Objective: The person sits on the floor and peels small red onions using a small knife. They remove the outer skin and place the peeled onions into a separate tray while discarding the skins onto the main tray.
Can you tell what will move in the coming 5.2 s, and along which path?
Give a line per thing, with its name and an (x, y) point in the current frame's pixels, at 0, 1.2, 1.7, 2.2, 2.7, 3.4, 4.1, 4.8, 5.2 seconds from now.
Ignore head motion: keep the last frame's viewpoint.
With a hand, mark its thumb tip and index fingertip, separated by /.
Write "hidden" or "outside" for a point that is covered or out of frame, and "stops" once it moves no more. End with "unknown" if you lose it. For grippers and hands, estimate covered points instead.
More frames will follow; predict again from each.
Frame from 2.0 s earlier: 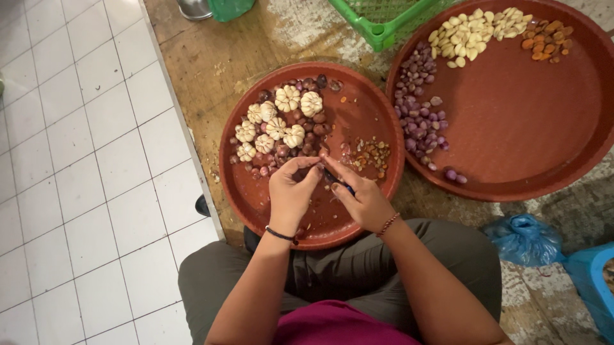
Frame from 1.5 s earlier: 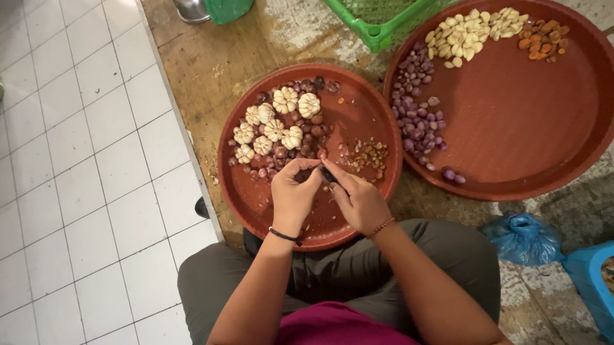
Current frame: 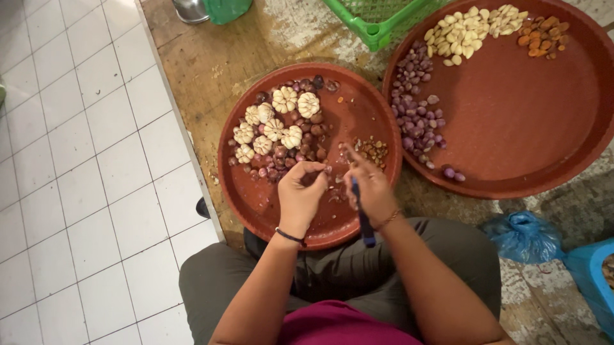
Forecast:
small knife with black and blue handle: (360, 203) (343, 190) (346, 190) (351, 196) (356, 193) (357, 189) (356, 215) stops
small red onion: (325, 171) (320, 165) (320, 165) (325, 164) (333, 159) (334, 164) (331, 181) (326, 184) (325, 181)
left hand: (324, 171)/(323, 167) (318, 169)/(315, 167) (317, 168)/(315, 167) (324, 169)/(321, 166) (332, 165)/(329, 163) (333, 168)/(330, 163) (328, 185)/(327, 180) (323, 186)/(321, 183) (323, 187)/(321, 183)
right hand: (353, 170)/(344, 148) (335, 184)/(327, 157) (337, 183)/(326, 160) (338, 183)/(330, 157) (349, 180)/(338, 154) (351, 182)/(340, 156) (348, 200)/(336, 170) (346, 198)/(333, 172) (342, 193)/(333, 173)

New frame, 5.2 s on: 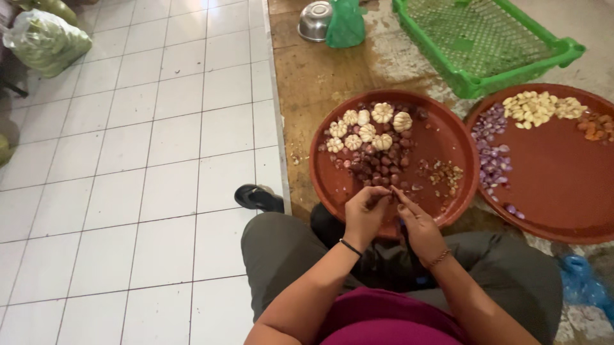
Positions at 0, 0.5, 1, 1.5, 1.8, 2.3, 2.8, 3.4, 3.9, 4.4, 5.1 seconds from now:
small red onion: (390, 193) (387, 193) (386, 194) (384, 194) (380, 195) (367, 191) (376, 194) stops
left hand: (387, 197)/(387, 193) (384, 196)/(385, 192) (381, 197)/(383, 193) (381, 200)/(380, 194) (375, 200)/(376, 196) (362, 192)/(362, 184) (369, 197)/(370, 188) (374, 199)/(375, 190) (370, 198)/(374, 190) (373, 203)/(375, 192) (375, 205)/(375, 193)
right hand: (402, 208)/(395, 190) (406, 206)/(393, 189) (401, 214)/(392, 190) (400, 213)/(390, 192) (392, 211)/(385, 193) (403, 212)/(399, 196) (387, 221)/(387, 188) (394, 216)/(386, 192) (406, 210)/(399, 189) (390, 221)/(390, 190) (391, 217)/(386, 189)

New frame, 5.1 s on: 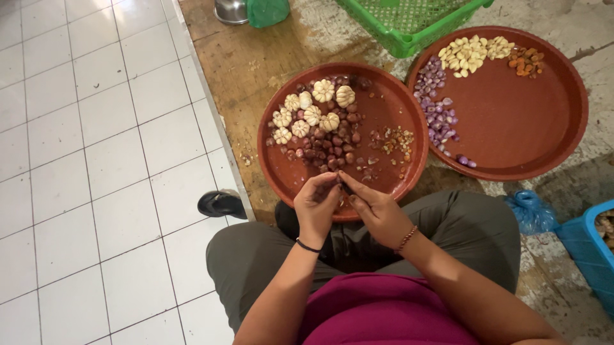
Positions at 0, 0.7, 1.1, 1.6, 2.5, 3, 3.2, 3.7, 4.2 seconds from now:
small knife with black and blue handle: (362, 209) (364, 215) (365, 215) (365, 214) (346, 228) (343, 253) (344, 254) (357, 224) (374, 213)
small red onion: (339, 179) (338, 176) (338, 177) (333, 179) (360, 166) (427, 167) hidden hidden hidden
left hand: (337, 186)/(334, 175) (332, 183)/(332, 171) (327, 182)/(329, 170) (323, 184)/(324, 174) (350, 166)/(357, 161) (440, 172)/(431, 169) (438, 165)/(431, 156) (303, 162)/(301, 154) (335, 170)/(339, 160)
right hand: (353, 197)/(342, 170) (358, 193)/(346, 171) (359, 193)/(348, 170) (359, 194)/(347, 171) (339, 190)/(331, 192) (325, 199)/(315, 205) (326, 199)/(317, 206) (350, 192)/(342, 192) (371, 182)/(363, 175)

